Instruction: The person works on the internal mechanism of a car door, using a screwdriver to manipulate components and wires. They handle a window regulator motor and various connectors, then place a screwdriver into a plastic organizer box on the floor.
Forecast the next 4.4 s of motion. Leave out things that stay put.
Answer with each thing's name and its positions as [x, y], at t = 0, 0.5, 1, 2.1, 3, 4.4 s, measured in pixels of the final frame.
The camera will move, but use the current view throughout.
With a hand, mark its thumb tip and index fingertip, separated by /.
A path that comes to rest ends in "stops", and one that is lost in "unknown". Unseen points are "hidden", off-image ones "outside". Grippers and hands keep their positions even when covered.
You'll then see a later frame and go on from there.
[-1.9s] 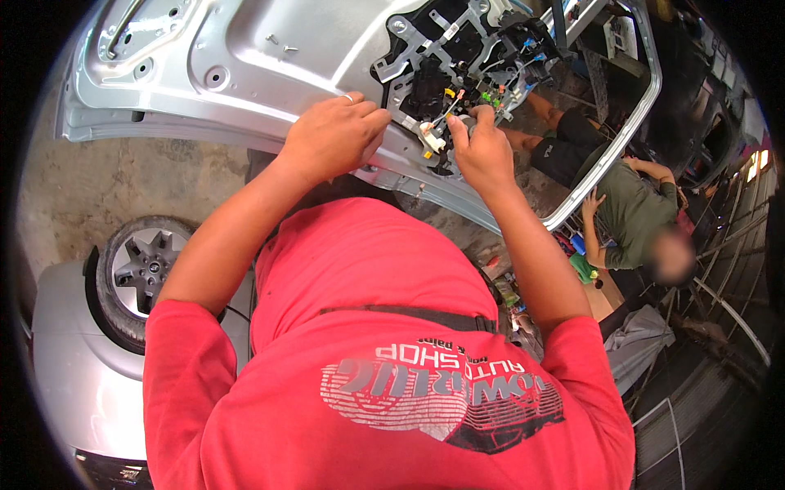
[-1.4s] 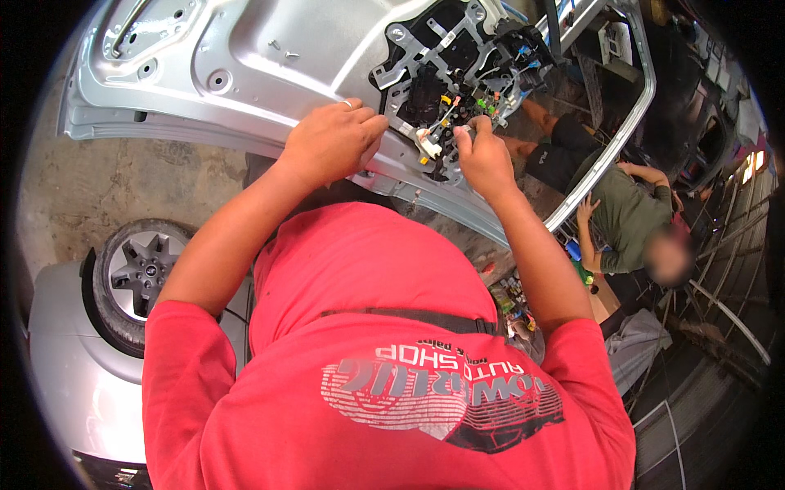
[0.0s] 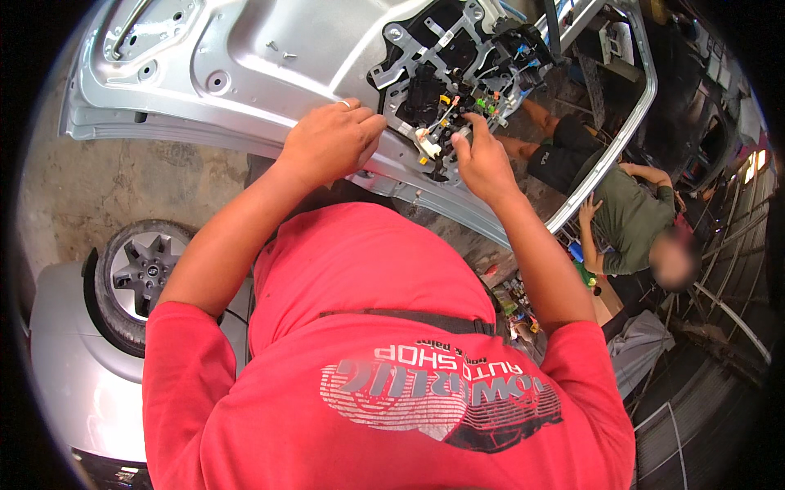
stubby screwdriver: [465, 134] [465, 133] [462, 131] [528, 196] [548, 266] [558, 284]
left hand: [371, 137]/[372, 127] [371, 137]/[372, 127] [371, 135]/[372, 126] [436, 122]/[430, 115] [419, 102]/[402, 94] [251, 40]/[231, 40]
right hand: [457, 143]/[464, 123] [458, 138]/[465, 116] [457, 137]/[462, 122] [536, 206]/[532, 182] [554, 273]/[553, 254] [556, 297]/[562, 279]

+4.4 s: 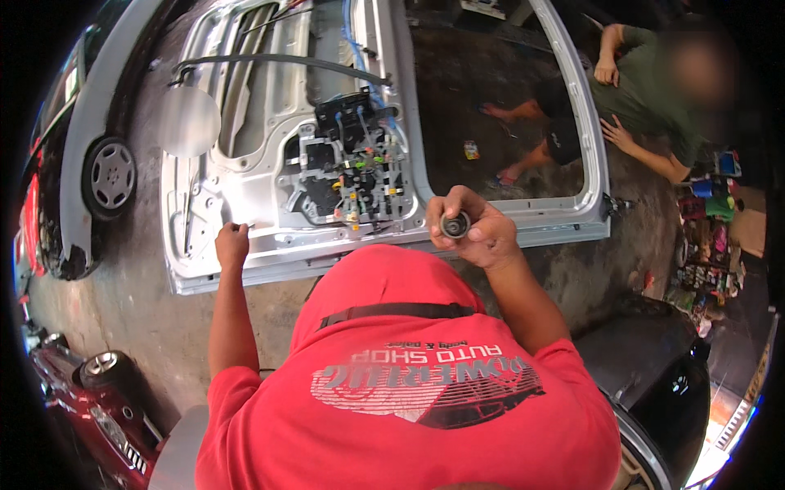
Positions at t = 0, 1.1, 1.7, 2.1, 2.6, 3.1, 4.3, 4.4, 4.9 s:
stubby screwdriver: [455, 224] [427, 245] [449, 277] [451, 257] [428, 260] hidden [408, 217] [409, 217] [414, 215]
chrome door handle with black housing: [345, 113] [345, 113] [355, 108] [376, 107] [381, 216] [391, 242] [369, 220] stops
left hand: [243, 225]/[238, 230] [294, 161]/[280, 146] [334, 108]/[325, 112] [343, 113]/[343, 100] [335, 222]/[350, 200] [343, 251]/[363, 228] [353, 243]/[336, 199] [352, 241]/[334, 200] [356, 239]/[346, 212]
right hand: [480, 238]/[456, 215] [428, 256]/[423, 231] [449, 277]/[445, 268] [450, 255]/[445, 251] [424, 230]/[410, 244] [414, 236]/[403, 247] [402, 223]/[397, 209] [403, 223]/[397, 208] [407, 221]/[405, 204]

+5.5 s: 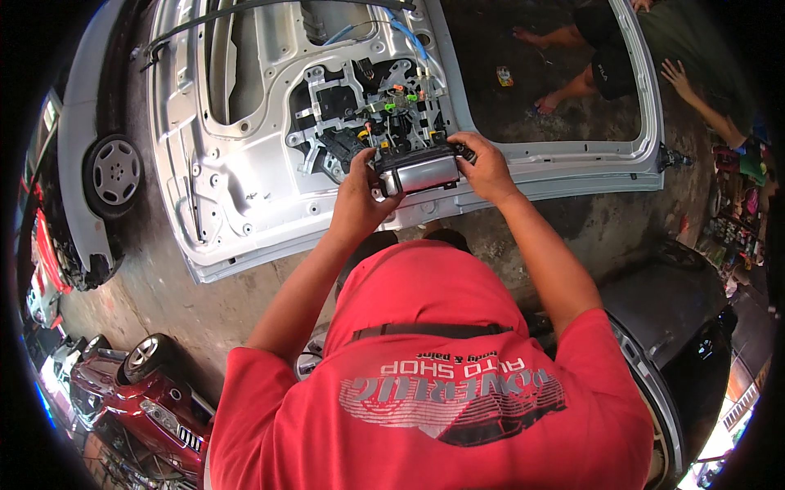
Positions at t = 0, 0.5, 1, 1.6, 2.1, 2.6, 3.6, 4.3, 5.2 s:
stubby screwdriver: [465, 153] [485, 107] [469, 124] [456, 137] hidden hidden hidden hidden hidden
chrome door handle with black housing: [418, 171] [424, 118] [420, 137] [421, 178] [424, 177] [427, 171] [420, 170] stops
left hand: [401, 196]/[371, 149] [389, 145]/[375, 108] [385, 158]/[379, 123] [391, 197]/[389, 173] [397, 195]/[393, 171] [402, 195]/[395, 170] [389, 135]/[377, 140] [386, 128]/[374, 133] [393, 124]/[378, 131]
right hand: [458, 161]/[453, 140] [468, 115]/[465, 94] [459, 129]/[456, 108] [447, 147]/[445, 135] [429, 142]/[436, 135] [429, 134]/[434, 129] [427, 134]/[428, 129] [425, 129]/[427, 126] [396, 113]/[392, 96]

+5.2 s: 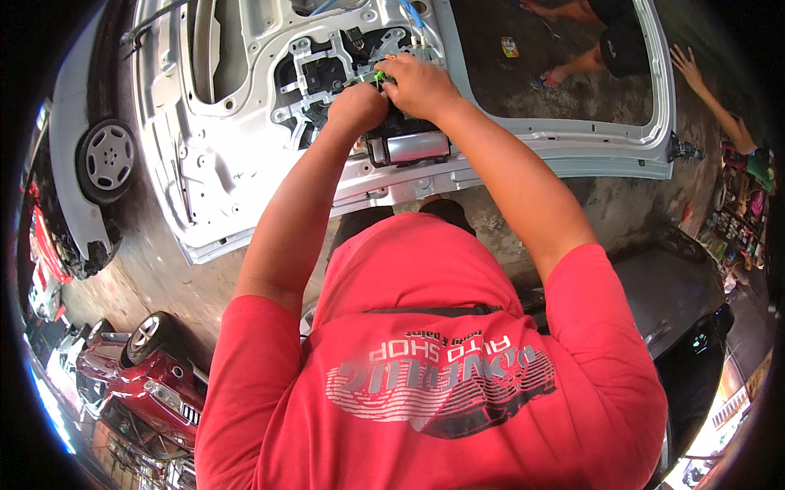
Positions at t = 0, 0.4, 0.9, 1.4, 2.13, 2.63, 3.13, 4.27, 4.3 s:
left hand: [383, 97]/[367, 104] [381, 99]/[374, 107] [386, 99]/[379, 107] [380, 104]/[372, 107] [397, 79]/[399, 64] [390, 74]/[399, 64] [395, 70]/[403, 58] stops
right hand: [384, 86]/[380, 68] [382, 83]/[384, 74] [389, 89]/[390, 87] [380, 94]/[372, 91] [417, 106]/[425, 101] [413, 106]/[416, 101] [418, 94]/[414, 91] [403, 98]/[413, 100] [403, 98]/[413, 100]

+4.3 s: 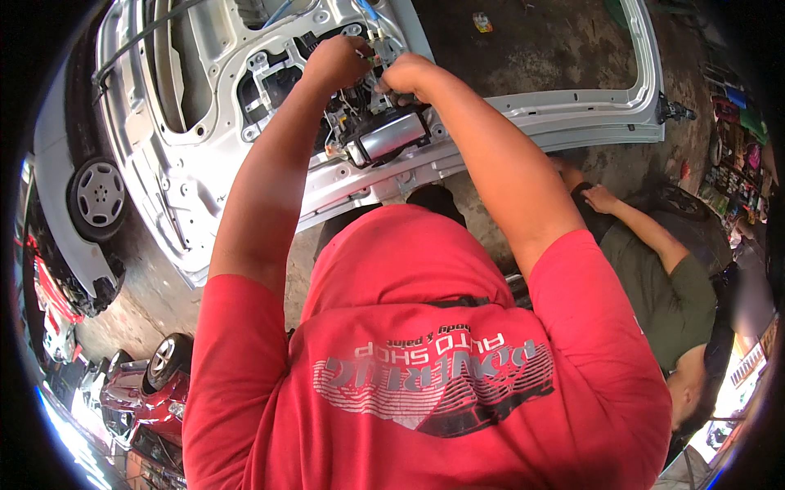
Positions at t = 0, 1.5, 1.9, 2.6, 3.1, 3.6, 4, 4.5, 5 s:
chrome door handle with black housing: [389, 136] [369, 136] [367, 136] [373, 128] [385, 129] stops
left hand: [370, 65]/[369, 53] [372, 65]/[357, 60] [371, 63]/[355, 64] [357, 69]/[355, 55] [359, 72]/[360, 57] [364, 65]/[353, 50] [362, 73]/[349, 61] [357, 76]/[349, 71] [361, 74]/[355, 56]
right hand: [376, 92]/[387, 93] [392, 128]/[401, 113] [384, 134]/[400, 116] [398, 124]/[405, 103] [408, 121]/[404, 99] stops

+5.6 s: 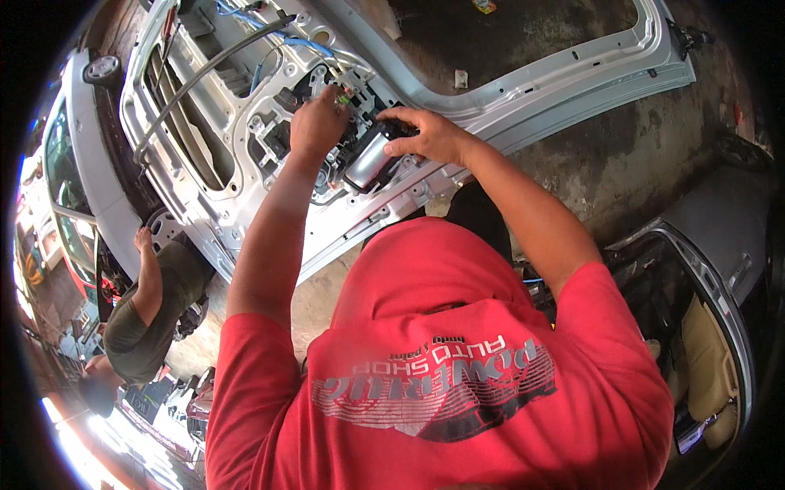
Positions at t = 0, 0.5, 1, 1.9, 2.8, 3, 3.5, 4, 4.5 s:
left hand: [344, 111]/[337, 96] [348, 104]/[331, 103] [348, 109]/[328, 110] [351, 103]/[330, 102] [348, 92]/[331, 100] [345, 91]/[330, 98] [347, 97]/[341, 90] [359, 92]/[342, 95] [360, 93]/[350, 93]
right hand: [385, 154]/[379, 122] [386, 155]/[381, 126] [387, 157]/[381, 128] [384, 150]/[379, 121] [359, 122]/[373, 104] [348, 112]/[362, 100] [357, 104]/[372, 93] stops

